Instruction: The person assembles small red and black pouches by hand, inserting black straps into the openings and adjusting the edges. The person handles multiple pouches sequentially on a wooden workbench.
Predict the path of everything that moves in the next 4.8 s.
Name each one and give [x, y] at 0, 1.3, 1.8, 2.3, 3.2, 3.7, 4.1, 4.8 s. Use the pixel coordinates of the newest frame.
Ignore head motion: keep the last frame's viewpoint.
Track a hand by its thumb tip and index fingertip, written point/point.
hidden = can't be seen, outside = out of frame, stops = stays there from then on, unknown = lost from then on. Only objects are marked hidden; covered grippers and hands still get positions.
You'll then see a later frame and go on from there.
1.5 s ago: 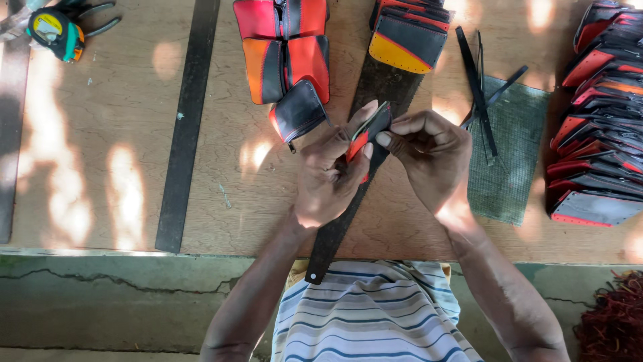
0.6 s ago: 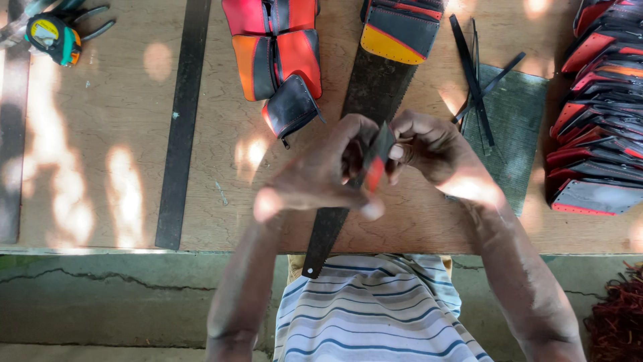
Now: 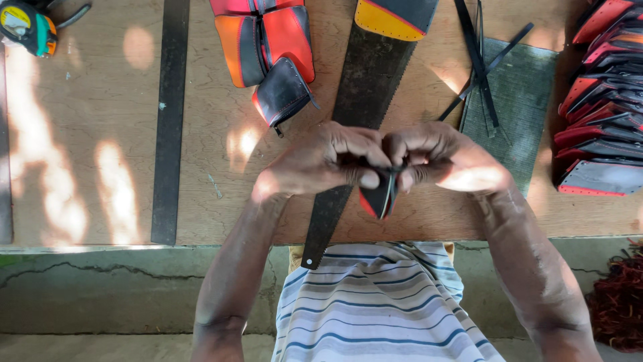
small red and black zippered pouch: [380, 187] [378, 172] [373, 167] [377, 171] [378, 161] [382, 150] [386, 156] [375, 153]
left hand: [379, 190]/[391, 171] [381, 171]/[379, 162] [381, 172]/[380, 153] [390, 179]/[388, 164] [389, 164]/[382, 161] [385, 148]/[371, 148] [382, 148]/[375, 152] [377, 166]/[374, 152]
right hand: [390, 176]/[393, 173] [396, 172]/[396, 164] [391, 155]/[390, 144] [409, 149]/[402, 148] [397, 163]/[405, 147] [392, 149]/[392, 140] [402, 146]/[398, 140] [389, 144]/[388, 138]

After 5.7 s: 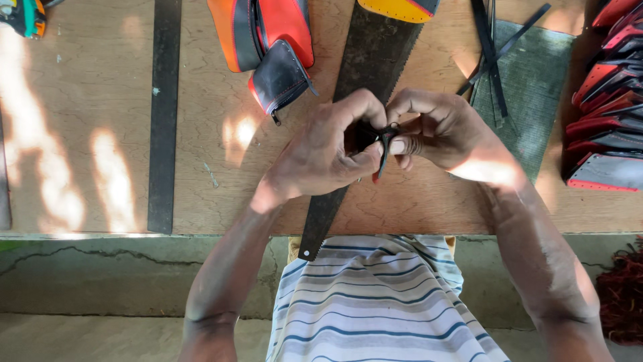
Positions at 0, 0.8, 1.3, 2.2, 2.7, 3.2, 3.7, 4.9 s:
left hand: [376, 147]/[376, 128] [376, 150]/[374, 136] [375, 147]/[372, 133] [378, 148]/[368, 140] [373, 159]/[377, 115] [375, 153]/[379, 113] [374, 150]/[373, 113] [374, 162]/[379, 116]
right hand: [389, 147]/[384, 130] [393, 148]/[388, 143] [395, 147]/[391, 142] [389, 149]/[385, 146] [396, 156]/[385, 142] [394, 152]/[390, 137] [387, 150]/[390, 139] [394, 156]/[388, 126]

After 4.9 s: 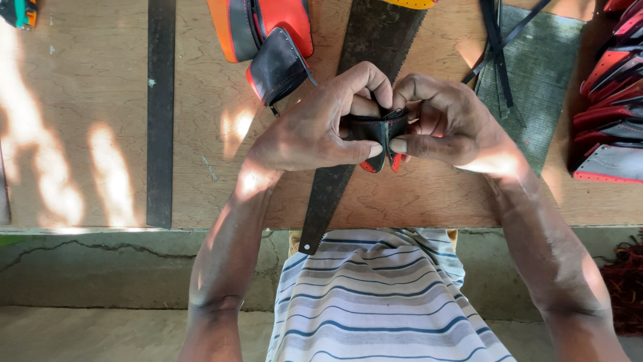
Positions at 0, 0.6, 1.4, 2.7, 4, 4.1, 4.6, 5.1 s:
small red and black zippered pouch: [379, 135] [378, 136] [377, 136] [377, 131] [380, 132] [381, 134] [369, 132] [367, 87]
left hand: [377, 153]/[383, 104] [370, 147]/[376, 107] [378, 160]/[380, 109] [380, 153]/[377, 99] [385, 154]/[376, 106] [383, 153]/[379, 104] [376, 138]/[364, 96] [354, 99]/[346, 59]
right hand: [397, 146]/[391, 115] [395, 146]/[383, 119] [395, 157]/[386, 115] [397, 148]/[390, 108] [399, 152]/[390, 110] [397, 149]/[388, 112] [387, 118]/[388, 110] [417, 102]/[425, 85]

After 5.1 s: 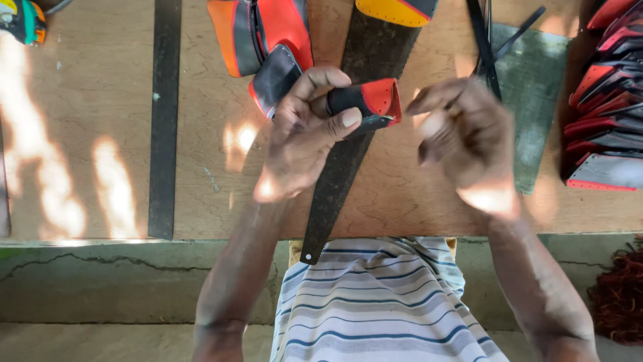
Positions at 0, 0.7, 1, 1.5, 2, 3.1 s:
small red and black zippered pouch: [366, 105] [388, 104] [386, 105] [389, 120] [390, 125] [384, 117]
left hand: [354, 116]/[346, 79] [367, 127]/[374, 89] [380, 126]/[358, 71] [390, 125]/[385, 113] [383, 134]/[379, 134] [381, 143]/[376, 140]
right hand: [413, 119]/[421, 102] [408, 116]/[401, 106] [403, 123]/[399, 112] [400, 130]/[398, 124] [398, 139]/[401, 134] [386, 138]/[389, 131]

